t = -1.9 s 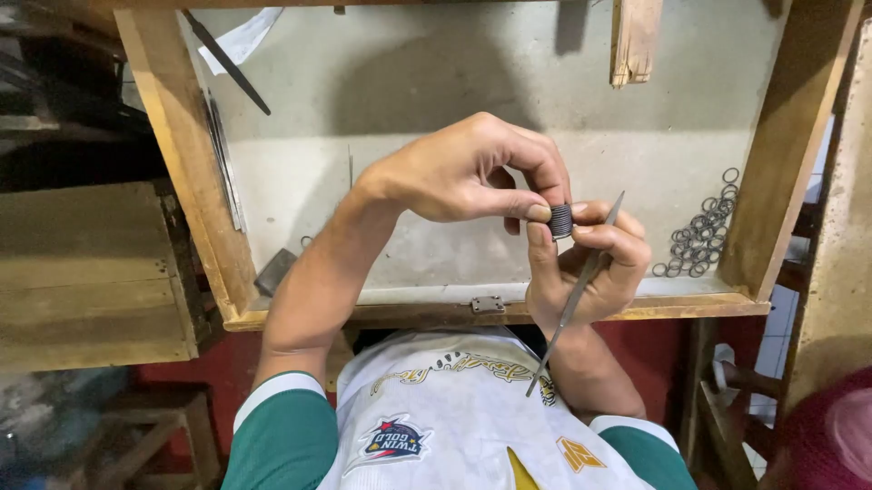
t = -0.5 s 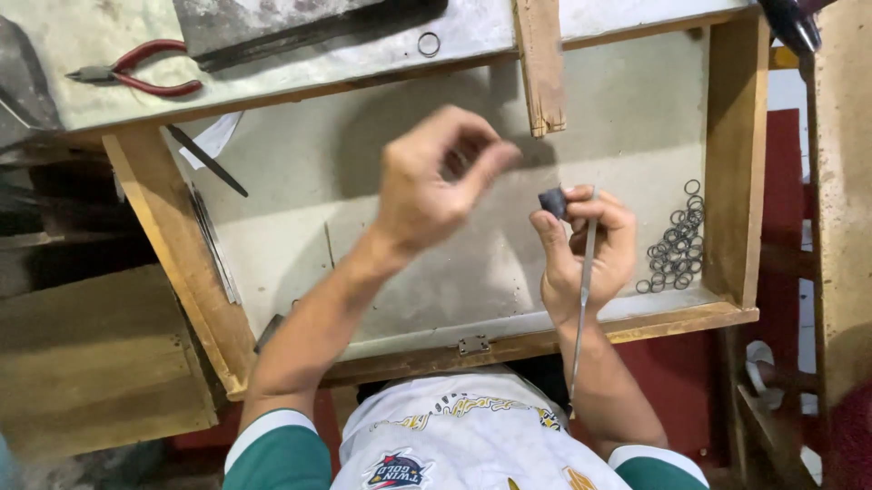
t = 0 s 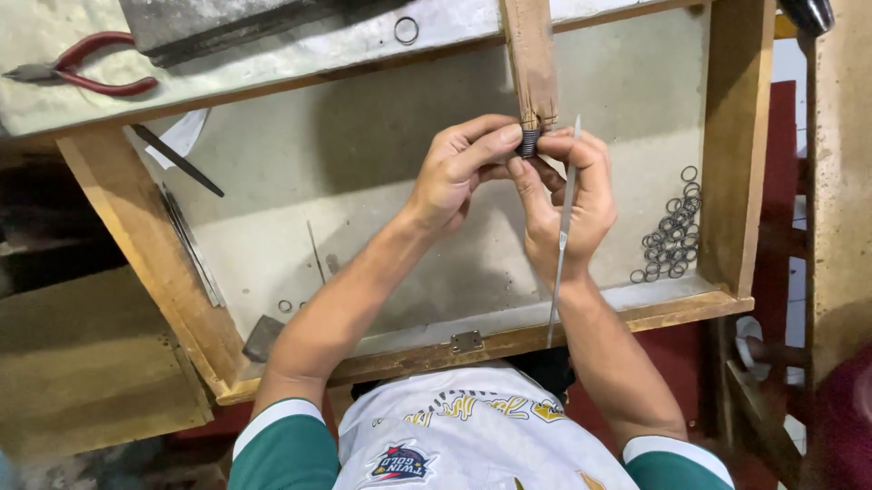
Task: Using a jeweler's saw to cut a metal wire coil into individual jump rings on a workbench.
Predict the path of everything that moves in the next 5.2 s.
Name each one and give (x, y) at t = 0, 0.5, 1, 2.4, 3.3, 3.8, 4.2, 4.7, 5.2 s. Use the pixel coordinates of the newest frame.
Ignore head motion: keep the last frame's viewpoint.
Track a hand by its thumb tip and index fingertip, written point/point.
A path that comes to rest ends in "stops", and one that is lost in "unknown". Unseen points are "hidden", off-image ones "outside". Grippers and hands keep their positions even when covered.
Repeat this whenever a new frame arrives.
long slim silver metal file: (563, 234) (551, 230) (609, 231) (670, 171) (672, 179) (676, 186) stops
right hand: (519, 154)/(546, 142) (532, 148)/(544, 140) (573, 155)/(589, 137) (550, 128)/(567, 135) stops

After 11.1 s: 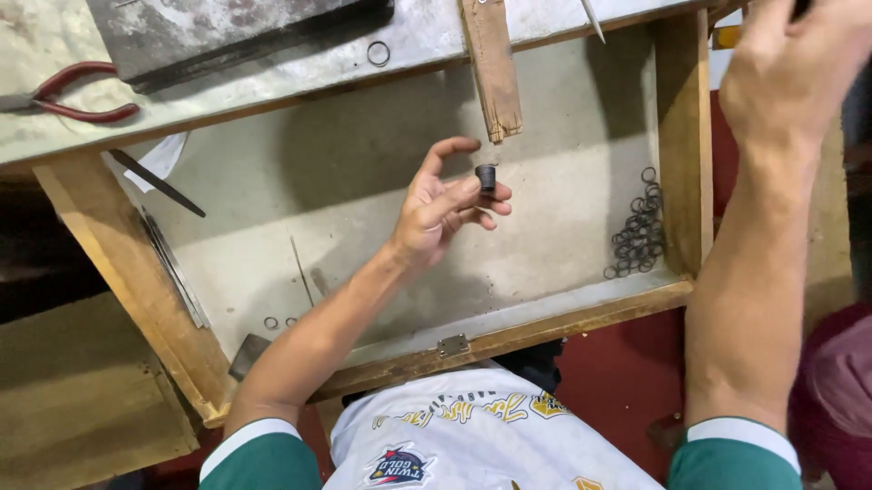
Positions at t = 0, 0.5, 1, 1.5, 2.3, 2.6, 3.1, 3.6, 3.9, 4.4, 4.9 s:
dark metal wire coil: (486, 178) (497, 169) (493, 167) (494, 157) (497, 156) (496, 155) stops
jeweler's saw with black handle: (800, 10) (635, 159) (631, 155) (624, 141) (625, 131) (623, 131) (624, 130) (619, 122) stops
left hand: (475, 187)/(477, 154) (484, 171)/(490, 160) (479, 166)/(493, 157) (486, 161)/(494, 151) (490, 158)/(495, 151) (490, 152)/(496, 147) (487, 155)/(494, 150) (484, 143)/(493, 138) (482, 149)/(492, 143) (483, 146)/(490, 138) (486, 137)/(497, 129)
right hand: outside/(777, 3) (504, 183)/(518, 176) (501, 170)/(513, 171) (501, 160)/(511, 162) (506, 157)/(513, 160) (508, 157)/(515, 159) (510, 155)/(517, 158) (505, 153)/(513, 155) stops

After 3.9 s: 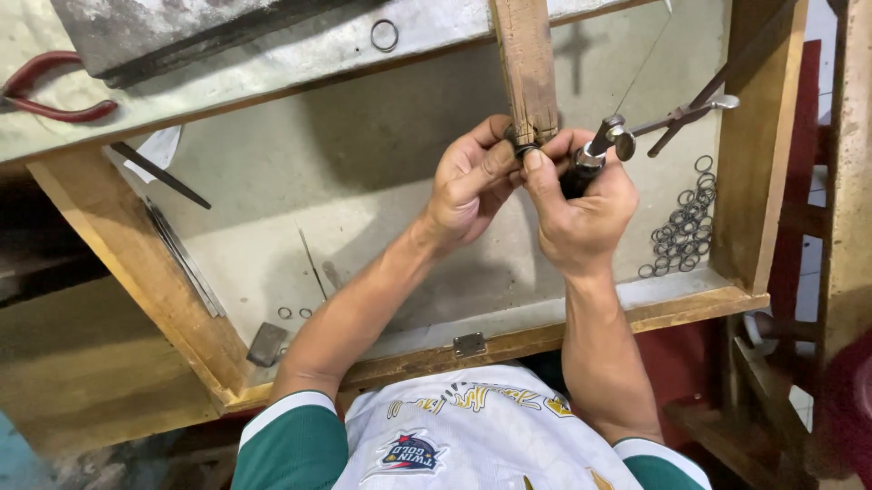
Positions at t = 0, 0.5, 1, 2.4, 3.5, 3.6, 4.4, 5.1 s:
jeweler's saw with black handle: (681, 116) (675, 117) (680, 115) (584, 123) (607, 137) (602, 137) (610, 152) (563, 161)
right hand: (537, 149)/(546, 153) (536, 149)/(547, 148) (540, 147)/(547, 150) (552, 214)/(540, 189) (549, 224)/(520, 211) (548, 226)/(519, 216) (541, 231)/(537, 198) (532, 234)/(538, 197)

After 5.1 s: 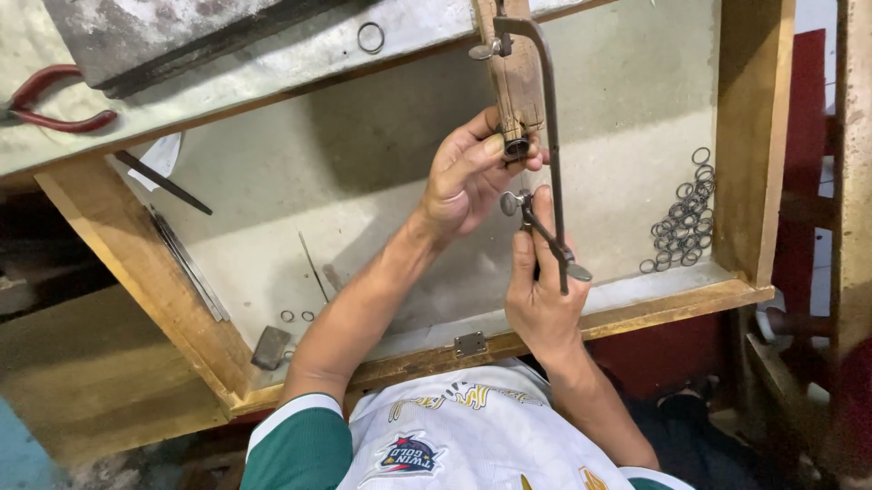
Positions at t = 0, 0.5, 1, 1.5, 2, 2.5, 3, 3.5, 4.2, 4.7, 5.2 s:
jeweler's saw with black handle: (552, 157) (527, 160) (532, 160) (531, 140) (536, 163) (535, 139) (538, 143) (534, 169) (536, 139) (535, 163) (541, 192)
right hand: (523, 231)/(528, 194) (523, 240)/(529, 198) (521, 237)/(527, 199) (525, 231)/(524, 195) (521, 231)/(524, 196) (517, 219)/(508, 191) (521, 229)/(508, 215) (523, 245)/(516, 228) (518, 222)/(515, 192) (523, 244)/(525, 208) (533, 253)/(530, 217)

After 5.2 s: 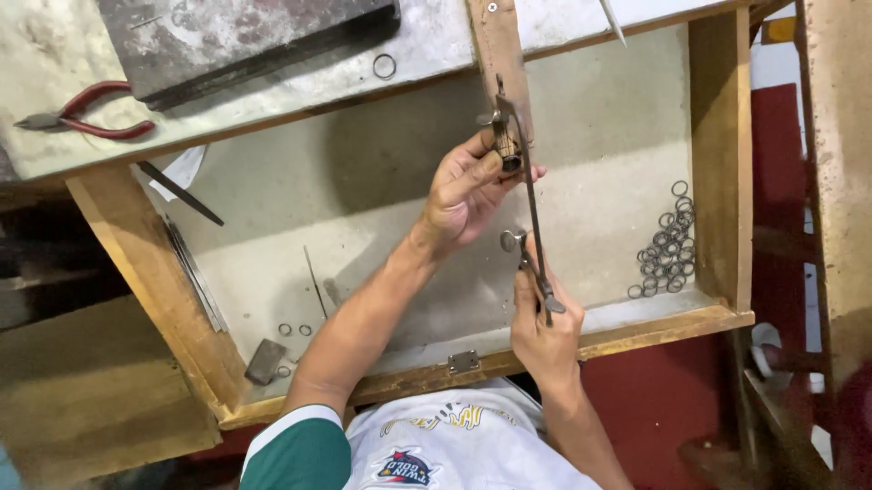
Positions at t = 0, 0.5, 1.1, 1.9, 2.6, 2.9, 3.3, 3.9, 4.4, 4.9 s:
dark metal wire coil: (511, 163) (512, 157) (508, 152) (508, 152) (508, 152) (508, 152) (508, 152) (515, 186) (504, 237) (538, 321)
jeweler's saw with black handle: (530, 201) (528, 173) (540, 208) (504, 246) (690, 227) (726, 236) (766, 250) (651, 226) (647, 246) (647, 246)
small metal jump ring: hidden hidden hidden hidden (549, 283) (582, 283) hidden hidden hidden hidden
left hand: (496, 148)/(509, 135) (499, 149)/(511, 136) (493, 184)/(502, 144) (494, 240)/(491, 247) (545, 288)/(537, 284) (570, 285)/(566, 280) (525, 199)/(537, 179) (503, 186)/(523, 170) (498, 221)/(509, 222) (395, 99)/(376, 63)
right hand: (522, 258)/(520, 225) (515, 240)/(508, 219) (524, 279)/(531, 241) (502, 305)/(505, 274) (559, 282)/(559, 273) (584, 282)/(587, 276) (645, 275)/(653, 266) (620, 296)/(641, 282) (507, 249)/(511, 229) (529, 328)/(535, 319)

